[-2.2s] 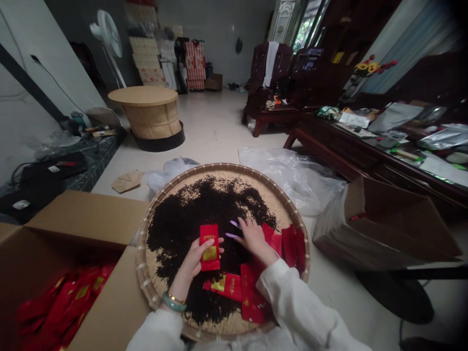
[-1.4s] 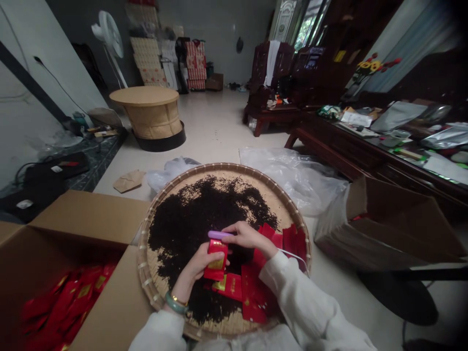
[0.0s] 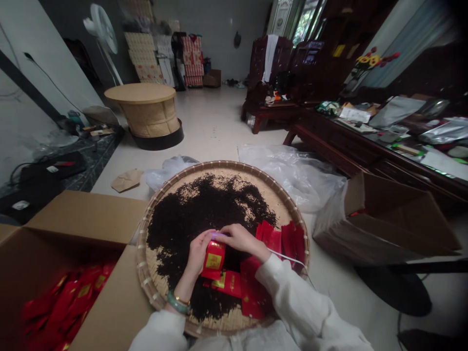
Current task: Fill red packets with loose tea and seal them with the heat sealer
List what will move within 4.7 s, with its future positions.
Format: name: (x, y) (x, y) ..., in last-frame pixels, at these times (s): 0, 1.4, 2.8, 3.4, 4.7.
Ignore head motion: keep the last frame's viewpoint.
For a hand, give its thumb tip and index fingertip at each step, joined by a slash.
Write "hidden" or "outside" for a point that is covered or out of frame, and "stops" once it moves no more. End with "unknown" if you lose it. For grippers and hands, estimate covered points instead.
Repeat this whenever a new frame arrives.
purple heat sealer: (222, 237) (224, 233) (247, 233) stops
red packet with gold label: (214, 259) (215, 256) (217, 261) (51, 269) hidden
red packet with gold label: (227, 283) (227, 283) (227, 283) (223, 283) (225, 260)
left hand: (212, 233)/(215, 231) (208, 231)/(224, 243) (214, 234)/(227, 250) (64, 263)/(105, 216) (228, 264)/(227, 243)
right hand: (213, 237)/(215, 238) (217, 234)/(219, 234) (216, 233)/(220, 239) (239, 275)/(235, 273) (230, 250)/(235, 256)

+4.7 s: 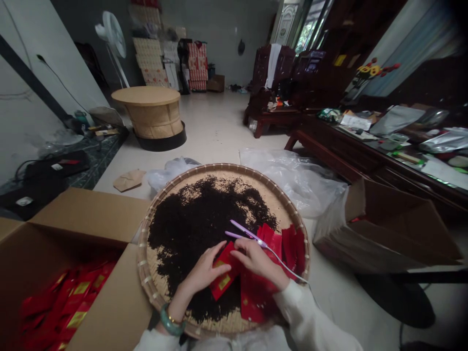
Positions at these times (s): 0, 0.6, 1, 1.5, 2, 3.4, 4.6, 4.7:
red packet with gold label: (225, 260) (214, 263) (217, 259) (217, 257) (210, 265) (209, 253) (203, 240) (201, 238)
left hand: (228, 265)/(228, 244) (218, 252)/(222, 257) (220, 251)/(223, 252) (220, 252)/(226, 243) (212, 245)/(224, 248) (210, 241)/(213, 248) (201, 245)/(202, 231) (199, 243)/(199, 230)
right hand: (231, 251)/(236, 258) (222, 259)/(224, 266) (214, 264)/(221, 272) (215, 263)/(228, 272) (209, 249)/(226, 256) (206, 261)/(214, 259) (205, 225)/(198, 244) (207, 220)/(201, 239)

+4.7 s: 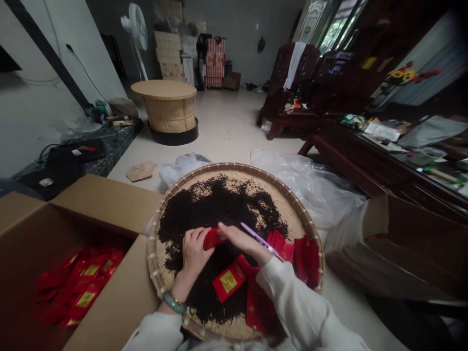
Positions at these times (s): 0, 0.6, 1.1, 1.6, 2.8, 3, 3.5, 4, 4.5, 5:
red packet with gold label: (213, 238) (183, 231) (187, 231) (196, 231) (212, 230) (212, 230) (210, 230) (215, 228) (222, 232) (209, 237)
left hand: (208, 242)/(209, 228) (191, 229)/(177, 222) (195, 229)/(181, 221) (203, 230)/(192, 219) (216, 232)/(211, 218) (216, 232)/(210, 218) (216, 231)/(208, 219) (220, 238)/(212, 220) (219, 250)/(218, 242) (219, 247)/(216, 241)
right hand: (221, 220)/(212, 238) (186, 230)/(183, 213) (196, 230)/(197, 220) (218, 208)/(217, 208) (237, 201)/(224, 204) (234, 201)/(217, 205) (230, 211)/(215, 210) (222, 223)/(224, 229) (228, 219)/(231, 227) (224, 227)/(233, 232)

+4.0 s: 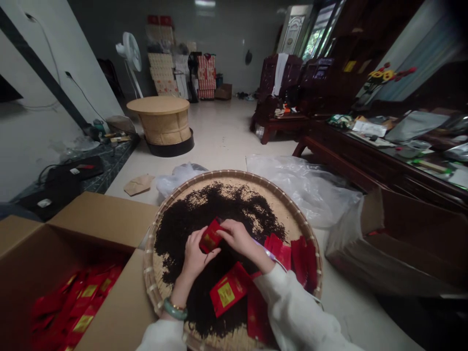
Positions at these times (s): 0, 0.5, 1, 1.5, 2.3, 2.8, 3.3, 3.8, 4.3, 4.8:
purple heat sealer: (263, 251) (263, 251) (263, 251) (263, 251) (250, 243) (241, 240) (233, 246) (234, 246) (237, 245) (238, 244)
red packet with gold label: (211, 237) (217, 241) (205, 247) (218, 258) (218, 258) (222, 260) (224, 269) stops
left hand: (216, 247)/(207, 229) (214, 260)/(214, 251) (215, 257)/(212, 251) (217, 246)/(216, 241) (225, 253)/(224, 247) (230, 260)/(229, 252) (235, 270)/(234, 258) (230, 256)/(232, 256) (234, 267)/(233, 259) (231, 260)/(232, 260)
right hand: (217, 232)/(219, 237) (222, 227)/(226, 235) (218, 236)/(228, 240) (215, 241)/(218, 244) (245, 250)/(245, 231) (242, 245)/(237, 235) (231, 248)/(227, 247) (233, 248)/(230, 249) stops

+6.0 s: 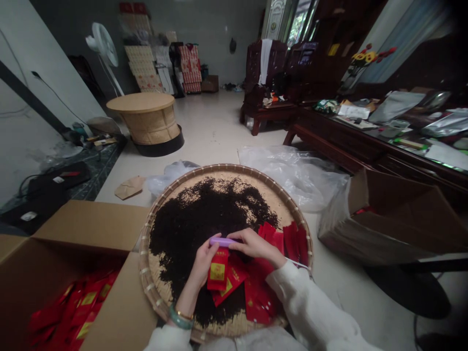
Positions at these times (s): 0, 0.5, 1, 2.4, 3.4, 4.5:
purple heat sealer: (226, 242) (226, 244) (225, 244) (232, 231) (241, 249) (249, 248)
red packet with gold label: (218, 267) (218, 271) (218, 272) (218, 262) (207, 257) hidden
red packet with gold label: (230, 284) (230, 284) (230, 284) (230, 284) (230, 284) (221, 255)
left hand: (221, 244)/(222, 238) (220, 241)/(222, 240) (219, 241)/(222, 240) (214, 237)/(229, 252) (194, 237)/(210, 244) (223, 249)/(221, 258)
right hand: (226, 246)/(224, 246) (222, 246)/(222, 245) (219, 244)/(221, 247) (229, 231)/(228, 233) (228, 225)/(232, 240) (227, 242)/(219, 234)

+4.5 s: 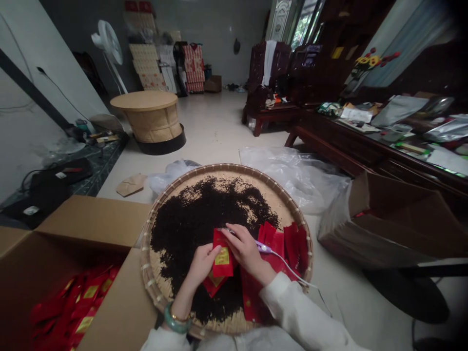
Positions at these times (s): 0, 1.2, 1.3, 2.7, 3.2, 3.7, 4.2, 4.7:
red packet with gold label: (222, 253) (222, 260) (223, 260) (190, 252) (191, 252) (206, 237) (206, 236) (202, 241)
handful of loose tea: hidden hidden hidden hidden (210, 229) (225, 216) (215, 220) hidden
left hand: (224, 247)/(221, 257) (223, 252)/(221, 257) (223, 253)/(221, 258) (182, 241)/(192, 236) (182, 243)/(192, 235) (210, 239)/(202, 227) (215, 235)/(203, 223) (196, 231)/(200, 225)
right hand: (228, 241)/(221, 232) (222, 270)/(225, 270) (221, 274)/(226, 272) (198, 241)/(202, 214) (202, 230)/(203, 227) (236, 199)/(225, 203) (228, 197)/(210, 208) (221, 207)/(213, 210)

